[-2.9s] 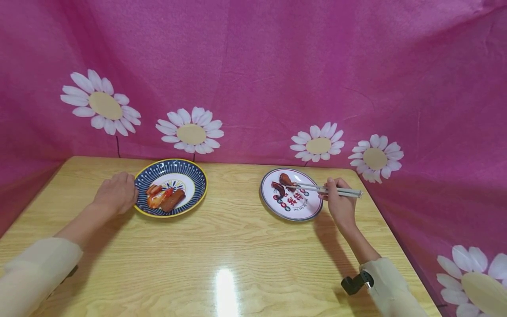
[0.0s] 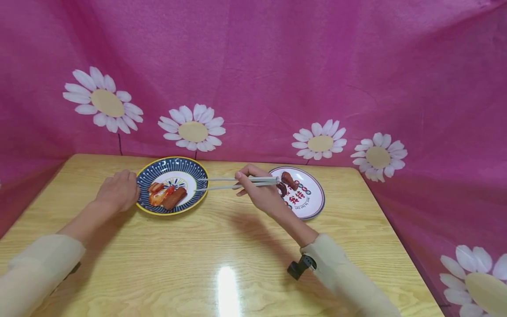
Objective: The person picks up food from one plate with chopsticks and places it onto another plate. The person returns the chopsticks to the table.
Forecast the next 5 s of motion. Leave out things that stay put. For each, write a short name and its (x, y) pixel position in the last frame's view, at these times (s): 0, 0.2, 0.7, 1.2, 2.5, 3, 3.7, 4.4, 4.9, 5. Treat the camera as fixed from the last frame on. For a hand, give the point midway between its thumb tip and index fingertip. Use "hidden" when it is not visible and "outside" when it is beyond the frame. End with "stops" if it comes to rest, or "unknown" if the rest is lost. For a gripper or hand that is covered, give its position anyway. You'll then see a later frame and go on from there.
pair of silver chopsticks: (238, 182) (233, 184) (224, 187) (214, 190) (204, 188) (212, 187) (228, 183) (258, 176) (280, 177) (284, 177)
broad brown meat slice: (174, 198) (174, 198) (174, 198) (174, 198) (175, 195) (184, 195) (194, 187) (220, 174) (240, 172) (243, 171)
right hand: (240, 177) (235, 178) (225, 181) (215, 186) (205, 185) (214, 181) (229, 176) (258, 168) (278, 168) (281, 168)

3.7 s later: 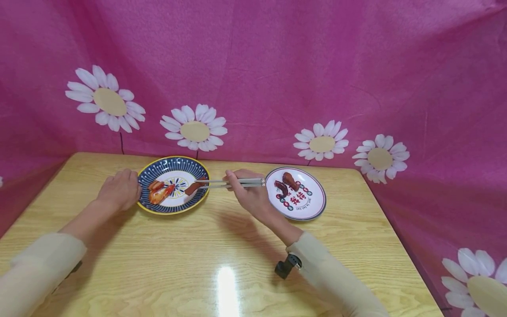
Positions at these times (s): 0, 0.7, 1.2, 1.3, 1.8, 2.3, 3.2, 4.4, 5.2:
pair of silver chopsticks: (230, 183) (260, 177) (282, 177) (286, 177) (301, 182) (312, 188) (329, 195) (329, 200) (333, 201)
broad brown meat slice: (195, 187) (221, 174) (242, 172) (245, 172) (260, 176) (273, 182) (290, 190) (294, 196) (294, 199)
right hand: (231, 176) (259, 169) (280, 169) (283, 169) (297, 174) (308, 179) (323, 188) (325, 192) (326, 192)

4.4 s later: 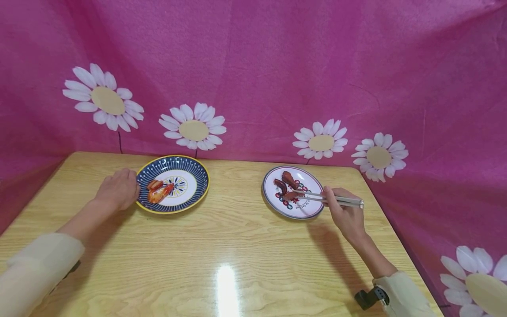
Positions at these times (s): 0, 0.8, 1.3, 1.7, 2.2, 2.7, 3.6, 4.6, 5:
pair of silver chopsticks: (329, 199) (332, 200) (335, 200) (328, 193) (307, 185) (284, 183) (251, 179) (219, 176) (206, 177)
right hand: (324, 191) (325, 191) (328, 190) (321, 184) (303, 176) (281, 174) (249, 170) (218, 170) (203, 172)

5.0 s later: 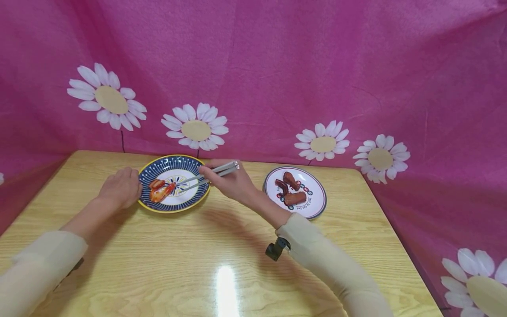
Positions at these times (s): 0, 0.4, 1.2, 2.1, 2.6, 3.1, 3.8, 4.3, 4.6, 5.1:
pair of silver chopsticks: (208, 176) (200, 178) (189, 175) (181, 171) (183, 169) (190, 168) (204, 164) (223, 160) (235, 158) (254, 160)
orange shrimp: (162, 193) (162, 193) (162, 193) (164, 198) (165, 197) (172, 197) (180, 190) (192, 185) (202, 182) (220, 181)
right hand: (205, 171) (197, 176) (188, 177) (181, 170) (185, 165) (191, 162) (205, 157) (222, 152) (233, 151) (252, 152)

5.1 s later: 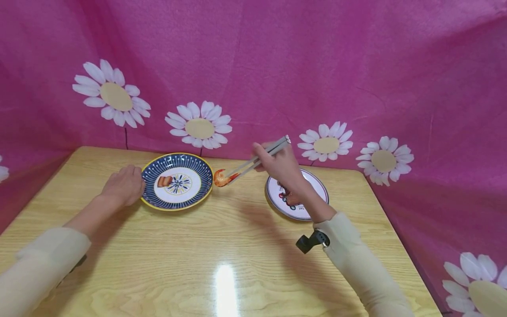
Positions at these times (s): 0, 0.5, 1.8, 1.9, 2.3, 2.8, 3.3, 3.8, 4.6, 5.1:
pair of silver chopsticks: (257, 159) (273, 159) (311, 168) (313, 168) (321, 168) (330, 168) (337, 170) (344, 171) (346, 174) (346, 176)
orange shrimp: (223, 180) (237, 177) (272, 182) (274, 182) (283, 183) (292, 182) (300, 183) (309, 184) (314, 188) (314, 189)
right hand: (255, 151) (272, 151) (308, 158) (310, 158) (318, 159) (326, 159) (333, 161) (340, 164) stops

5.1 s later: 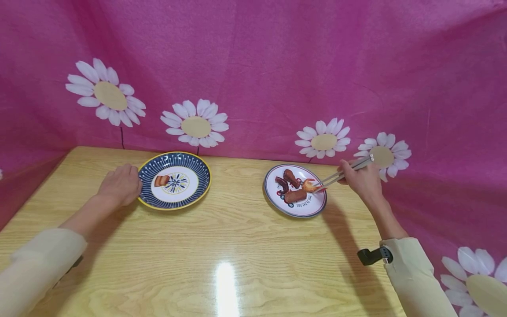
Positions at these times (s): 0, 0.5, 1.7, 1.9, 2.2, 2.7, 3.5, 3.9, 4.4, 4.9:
pair of silver chopsticks: (344, 173) (341, 170) (296, 152) (285, 151) (266, 153) (244, 154) (215, 156) (199, 157) (188, 158) (183, 160)
right hand: (339, 164) (337, 162) (290, 146) (279, 145) (262, 146) (242, 147) (213, 150) (198, 152) (186, 152) (183, 154)

